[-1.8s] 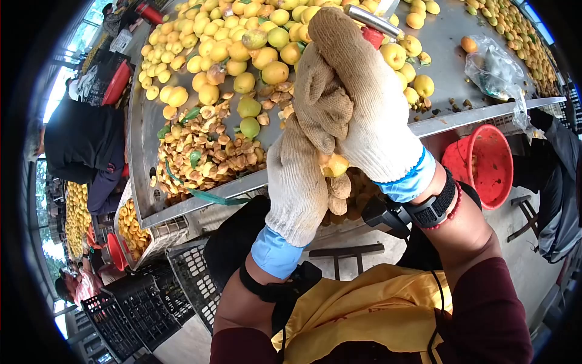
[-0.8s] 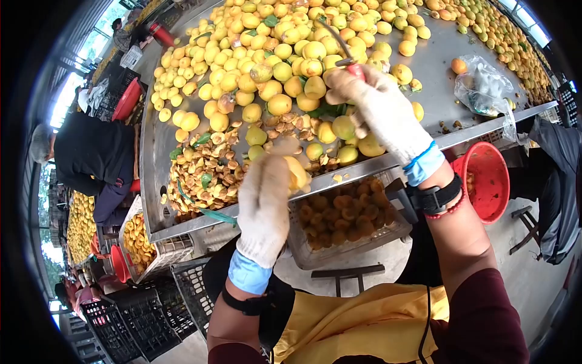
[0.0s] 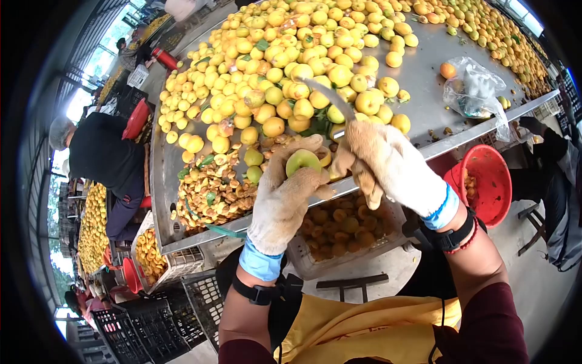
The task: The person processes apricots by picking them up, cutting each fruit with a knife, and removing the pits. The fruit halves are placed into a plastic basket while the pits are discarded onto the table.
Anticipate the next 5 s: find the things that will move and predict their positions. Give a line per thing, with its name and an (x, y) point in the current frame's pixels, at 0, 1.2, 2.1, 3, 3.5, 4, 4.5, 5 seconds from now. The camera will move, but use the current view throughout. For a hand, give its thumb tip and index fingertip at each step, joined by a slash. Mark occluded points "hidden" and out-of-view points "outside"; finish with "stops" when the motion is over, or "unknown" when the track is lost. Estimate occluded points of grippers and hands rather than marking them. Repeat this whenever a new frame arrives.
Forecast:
curved knife with red handle: (351, 130) (311, 213) (289, 206) (289, 193) (291, 184) (291, 188) (291, 186) (284, 192)
green-yellow apricot: (303, 166) (261, 199) (256, 185) (262, 178) (264, 172) (262, 171) (266, 169) (263, 175)
left hand: (314, 172)/(312, 139) (273, 221)/(261, 160) (237, 186)/(274, 154) (253, 172)/(279, 156) (249, 171)/(271, 152) (244, 174)/(279, 151) (240, 173)/(268, 146) (237, 168)/(271, 153)
right hand: (350, 128)/(345, 168) (300, 228)/(313, 208) (271, 228)/(289, 217) (277, 210)/(300, 203) (278, 200)/(292, 200) (278, 203)/(294, 212) (283, 200)/(297, 183) (281, 206)/(294, 201)

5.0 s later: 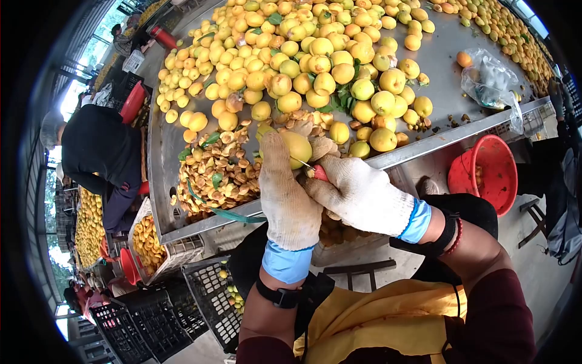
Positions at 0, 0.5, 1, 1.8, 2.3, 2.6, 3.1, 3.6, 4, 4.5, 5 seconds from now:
curved knife with red handle: (314, 170) (317, 179) (331, 138) (435, 56) (427, 82) (423, 70) (395, 109) (399, 84) (379, 72) (334, 74) (309, 116)
green-yellow apricot: (294, 149) (296, 154) (327, 155) (337, 167) (370, 195) (355, 188) (357, 197) (356, 186) (345, 170) (304, 146) (289, 151)
left hand: (261, 140)/(300, 125) (267, 146)/(312, 125) (302, 141)/(320, 132) (316, 153)/(340, 136) (360, 178)/(368, 151) (368, 198)/(363, 156) (361, 192)/(359, 163) (368, 194)/(365, 172) (343, 166)/(344, 144) (314, 144)/(312, 134) (277, 138)/(277, 125)
right hand: (312, 186)/(324, 180) (304, 201)/(313, 219) (314, 159)/(325, 127) (424, 51)/(375, 56) (421, 68)/(382, 92) (406, 73)/(373, 88) (380, 96)/(347, 99) (387, 68)/(377, 108) (366, 53)/(355, 77) (307, 76)/(306, 109) (294, 137)/(296, 144)

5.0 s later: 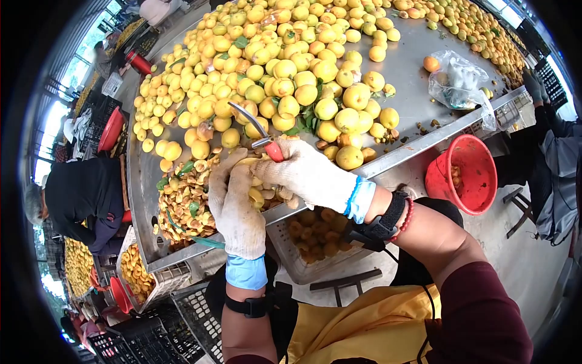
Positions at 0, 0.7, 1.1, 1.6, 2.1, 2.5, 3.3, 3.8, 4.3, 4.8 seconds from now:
curved knife with red handle: (269, 146) (312, 114) (438, 57) (347, 132) (296, 189) (298, 201) (289, 198) (287, 190) (289, 187) (278, 196)
green-yellow apricot: (255, 180) (325, 222) hidden hidden hidden hidden hidden hidden hidden hidden
large orange-yellow apricot: (356, 96) (356, 96) (354, 78) (283, 132) (241, 175) (247, 182) (240, 171) (245, 169) (251, 173) (248, 178)
left hand: (242, 169)/(241, 155) (309, 231)/(306, 211) (377, 99)/(358, 83) (269, 139)/(299, 110) (213, 201)/(233, 137) (230, 209)/(235, 138) (210, 192)/(244, 141) (209, 175)/(246, 148) (210, 172)/(246, 154) (206, 171)/(252, 148)
right hand: (256, 168)/(259, 173) (309, 123)/(308, 116) (439, 53)/(418, 55) (353, 142)/(341, 166) (291, 211)/(292, 213) (299, 226)/(302, 215) (288, 223)/(306, 204) (293, 211)/(306, 192) (293, 209)/(312, 194) (289, 214)/(302, 192)

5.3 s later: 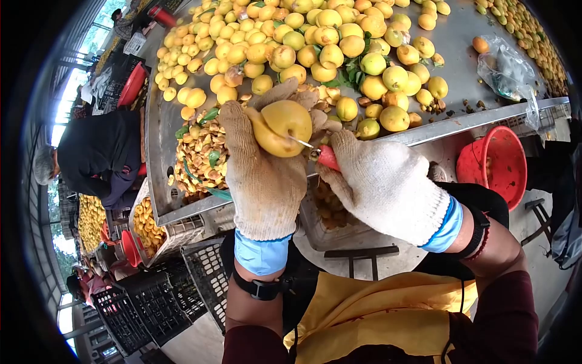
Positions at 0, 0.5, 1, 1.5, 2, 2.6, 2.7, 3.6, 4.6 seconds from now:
curved knife with red handle: (317, 153) (319, 148) (330, 153) (347, 95) (345, 95) (334, 99) (389, 41) (364, 100) (450, 25)
large orange-yellow apricot: (283, 128) (286, 128) (298, 128) (312, 130) (305, 142) (313, 149) (306, 149) (346, 173) (340, 170)
left hand: (237, 106)/(280, 83) (267, 110)/(296, 106) (306, 132)/(304, 108) (331, 137)/(286, 88) (284, 145)/(290, 112) (291, 128)/(313, 109) (273, 124)/(310, 110) (292, 132)/(313, 111) (332, 139)/(346, 115)
right hand: (325, 172)/(346, 157) (328, 166)/(345, 154) (321, 178)/(334, 172) (329, 136)/(338, 117) (343, 115)/(330, 132) (326, 119)/(320, 106) (367, 49)/(341, 58) (362, 56)/(322, 31) (443, 7)/(406, 31)

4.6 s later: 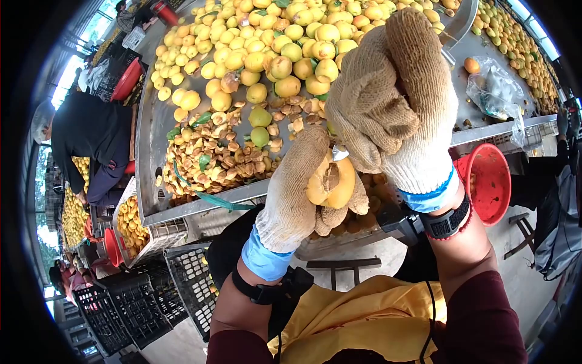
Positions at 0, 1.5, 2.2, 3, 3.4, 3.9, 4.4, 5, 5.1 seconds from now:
curved knife with red handle: (444, 53) (369, 62) (395, 36) (454, 74) (375, 135) (338, 157) (315, 136) (375, 85) (377, 102)
large orange-yellow apricot: (331, 180) (318, 141) (307, 143) hidden hidden hidden hidden hidden hidden
pale green apricot: (385, 96) (385, 96) (385, 96) (396, 97) (324, 147) (306, 156) (297, 147) (285, 136) (281, 134)
left hand: (325, 151)/(339, 129) (287, 96)/(313, 99) (293, 122)/(312, 116) (402, 76)/(400, 85) (277, 110)/(324, 110) (282, 137)/(302, 128) (292, 133)/(288, 120) (248, 103)/(300, 96) (245, 101)/(301, 95)
right hand: (439, 35)/(404, 57) (343, 51)/(316, 83) (381, 30)/(362, 43) (455, 73)/(437, 108) (379, 150)/(359, 183) (320, 173)/(331, 180) (309, 145)/(310, 179) (374, 92)/(366, 126) (376, 109)/(360, 152)

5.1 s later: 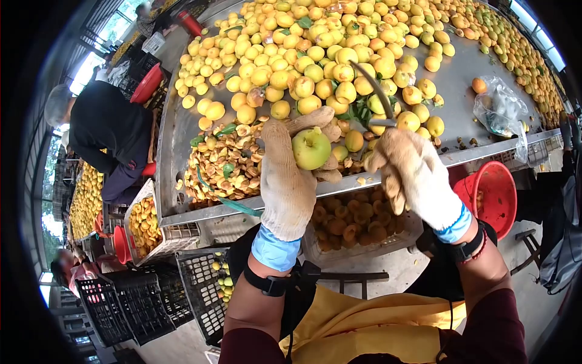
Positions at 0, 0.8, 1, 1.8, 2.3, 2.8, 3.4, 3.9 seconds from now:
curved knife with red handle: (390, 126) (347, 187) (350, 191) (339, 172) (333, 170) (333, 174) (341, 166) (343, 178)
pale green apricot: (311, 149) (311, 159) (308, 163) (315, 146) (309, 142) (315, 149) (323, 142) (325, 149)
left hand: (282, 119)/(327, 117) (268, 129)/(300, 118) (254, 129)/(302, 120) (294, 129)/(326, 110) (277, 132)/(324, 118) (287, 129)/(325, 123) (292, 127)/(334, 123) (284, 131)/(345, 122)
right hand: (389, 132)/(375, 167) (342, 201)/(341, 213) (347, 206)/(341, 223) (327, 189)/(328, 205) (319, 183)/(327, 211) (325, 183)/(329, 206) (332, 181)/(338, 194) (333, 193)/(328, 223)

